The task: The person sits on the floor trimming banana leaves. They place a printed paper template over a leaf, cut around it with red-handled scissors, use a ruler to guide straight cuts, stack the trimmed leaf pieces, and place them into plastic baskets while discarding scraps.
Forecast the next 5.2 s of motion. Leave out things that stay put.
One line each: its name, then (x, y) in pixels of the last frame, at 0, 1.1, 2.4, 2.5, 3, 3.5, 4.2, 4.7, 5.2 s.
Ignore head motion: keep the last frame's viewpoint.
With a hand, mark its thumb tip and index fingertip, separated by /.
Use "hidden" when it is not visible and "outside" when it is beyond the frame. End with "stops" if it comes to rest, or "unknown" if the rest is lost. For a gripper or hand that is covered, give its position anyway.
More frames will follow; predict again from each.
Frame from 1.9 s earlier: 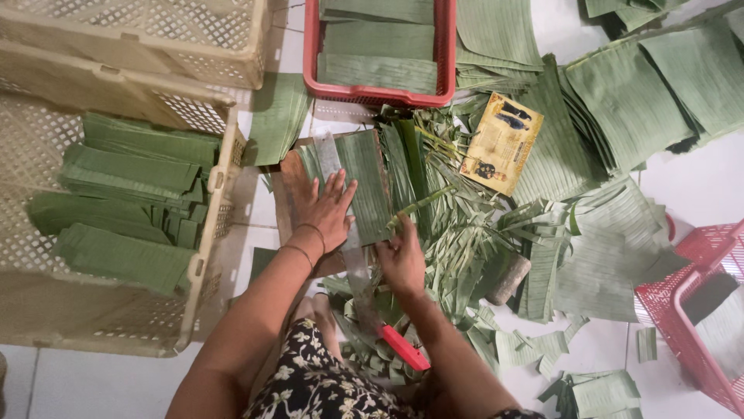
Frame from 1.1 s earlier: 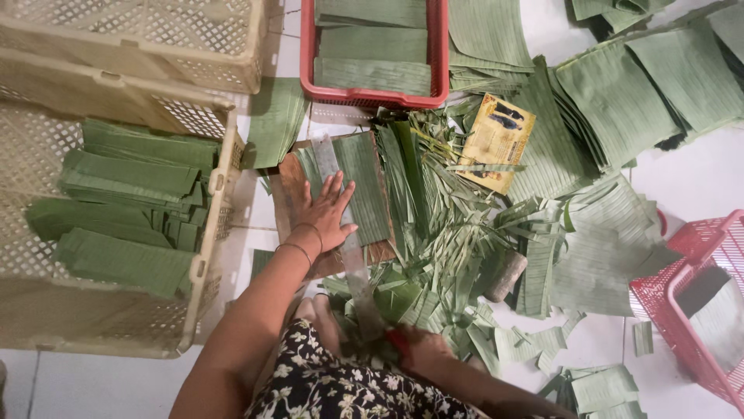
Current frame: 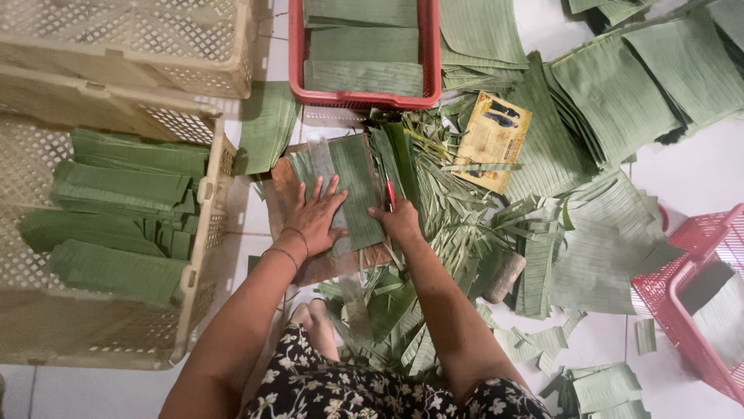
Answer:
red-handled knife: (389, 191) (391, 191) (340, 178) (340, 176) (345, 198) (364, 259) (353, 189) (341, 174) (340, 175)
stack of trimmed rectangular banana leaves: (356, 190) (357, 190) (361, 178) (361, 177) (361, 178) (365, 188) (366, 177) stops
left hand: (345, 233)/(345, 191) (343, 240)/(332, 184) stops
right hand: (370, 211)/(388, 206) (373, 210)/(384, 204) (338, 190)/(353, 190) (338, 188)/(353, 188) (345, 211)/(358, 205) (364, 275)/(376, 269) (352, 204)/(367, 198) (337, 189)/(350, 185) (340, 190)/(355, 186)

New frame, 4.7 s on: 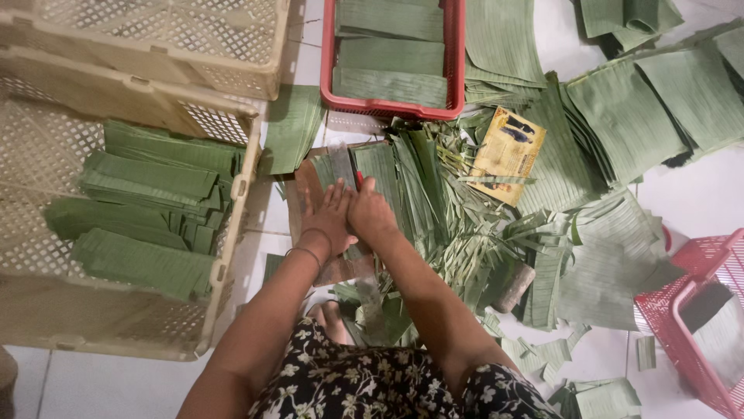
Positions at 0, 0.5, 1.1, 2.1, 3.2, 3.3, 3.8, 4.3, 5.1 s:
red-handled knife: (359, 178) (358, 179) (364, 209) (403, 313) stops
metal ruler: (355, 233) (356, 234) (353, 228) (349, 224) (345, 241) (369, 214) (369, 200) (374, 214) (368, 204)
stack of trimmed rectangular banana leaves: (379, 180) (379, 180) (379, 180) (373, 193) (419, 171) (435, 154) (427, 2) (377, 4) outside
stack of banana leaf offcuts: (323, 172) (324, 173) (323, 170) (318, 171) (322, 232) stops
left hand: (354, 238)/(349, 187) (354, 238)/(349, 187) (353, 237)/(348, 185) (348, 237)/(343, 185) (350, 214)/(343, 191) (357, 192)/(351, 179) (404, 168)/(375, 158) (385, 201)/(368, 172) (384, 183)/(376, 162)
right hand: (351, 192)/(363, 190) (352, 194)/(367, 191) (356, 226)/(374, 213) (371, 223)/(401, 211) (462, 210)/(456, 188) (493, 184)/(476, 163) (487, 16)/outside (411, 16)/outside (357, 243)/(370, 223)

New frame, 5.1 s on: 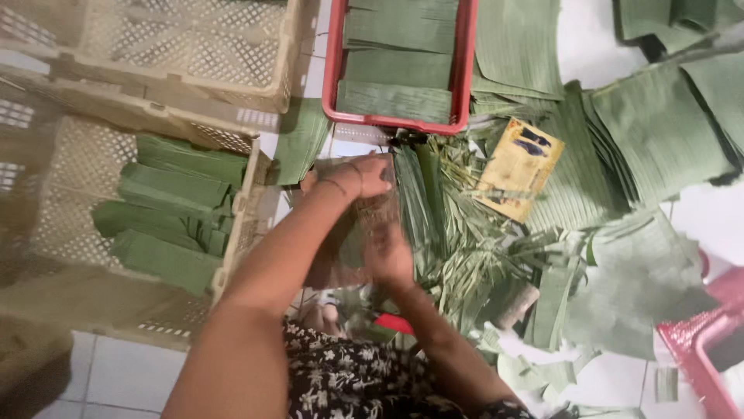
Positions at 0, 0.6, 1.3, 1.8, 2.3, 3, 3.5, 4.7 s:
stack of banana leaf offcuts: (352, 242) (352, 242) (319, 176) (453, 280) (492, 320) stops
bundle of narrow banana leaf pieces: (551, 305) (551, 305) (551, 305) (551, 305) (540, 257) (534, 248) (345, 221) (321, 255)
left hand: (394, 189)/(389, 168) outside/(363, 387) (329, 382)/(349, 331) (331, 385)/(353, 339) (338, 392)/(359, 349) (307, 415)/(337, 348) (353, 270)/(354, 258) (324, 250)/(337, 259)
right hand: (364, 247)/(378, 228) (358, 267)/(365, 248) (331, 203)/(354, 182) (459, 276)/(452, 263) (501, 269)/(541, 264) (535, 256)/(562, 242) (369, 231)/(375, 204) (350, 246)/(380, 196)

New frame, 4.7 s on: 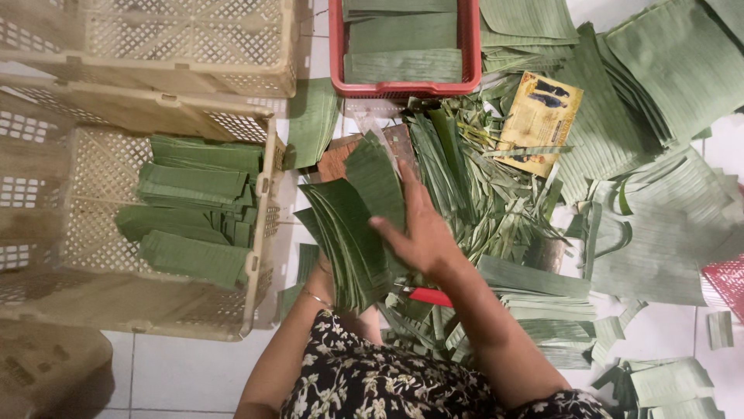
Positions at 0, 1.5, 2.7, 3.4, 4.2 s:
bundle of narrow banana leaf pieces: (352, 227) (337, 239) (328, 234) (341, 232) (353, 228)
left hand: (347, 237)/(360, 245) (340, 221)/(361, 217) (340, 222)/(358, 218) (336, 224)/(359, 224) (350, 228)/(379, 239)
right hand: (376, 222)/(400, 169) (343, 194)/(361, 191) (353, 240)/(379, 174) (370, 256)/(392, 184) (381, 230)/(396, 193)

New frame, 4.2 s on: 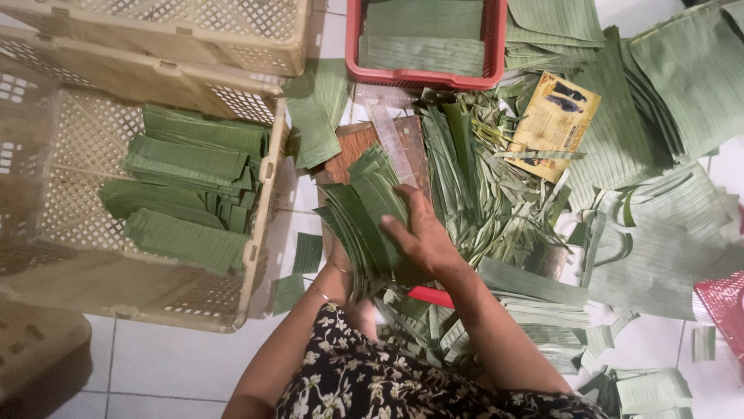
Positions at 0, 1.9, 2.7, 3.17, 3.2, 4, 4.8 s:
metal ruler: (400, 166) (400, 166) hidden hidden hidden hidden (387, 149)
yellow printed template card: (553, 126) (553, 126) (516, 120) (541, 126) (549, 129) (521, 225) (537, 208)
stack of large banana leaf sheets: (610, 128) (610, 128) (610, 128) (594, 135) (595, 136) (575, 120) outside
right hand: (383, 224)/(400, 186) outside (689, 240)/(722, 234) (583, 175)/(596, 174) (583, 176)/(594, 176) (574, 170)/(570, 165) outside

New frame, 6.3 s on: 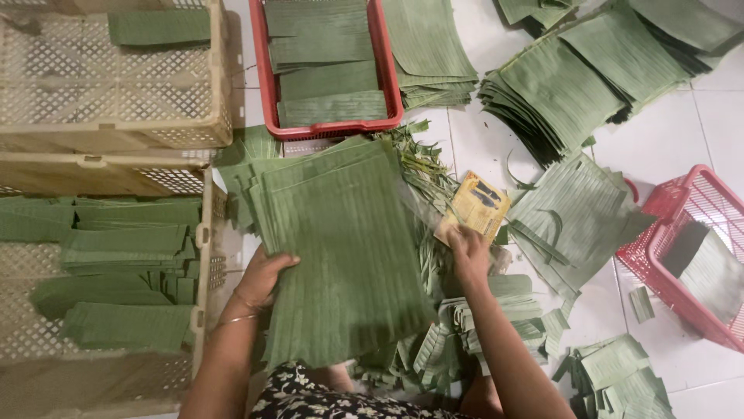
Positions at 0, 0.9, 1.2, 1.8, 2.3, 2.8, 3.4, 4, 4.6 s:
stack of large banana leaf sheets: (337, 250) (337, 250) (334, 224) (332, 229) (332, 228) (352, 173) (352, 173) hidden hidden
left hand: (294, 258)/(294, 241) (306, 248)/(302, 241) (308, 261)/(296, 242) (297, 262)/(290, 258) (276, 275)/(265, 270) (276, 263)/(261, 263) (425, 209)/(411, 185) (485, 211)/(436, 174) (473, 236)/(420, 196)
right hand: (449, 234)/(449, 227) (370, 246)/(375, 232) (368, 251)/(379, 228) (349, 250)/(368, 225) (498, 147)/(501, 136) (534, 128)/(538, 122) (504, 138)/(525, 144) (575, 117)/(561, 119) (647, 81)/(695, 102)

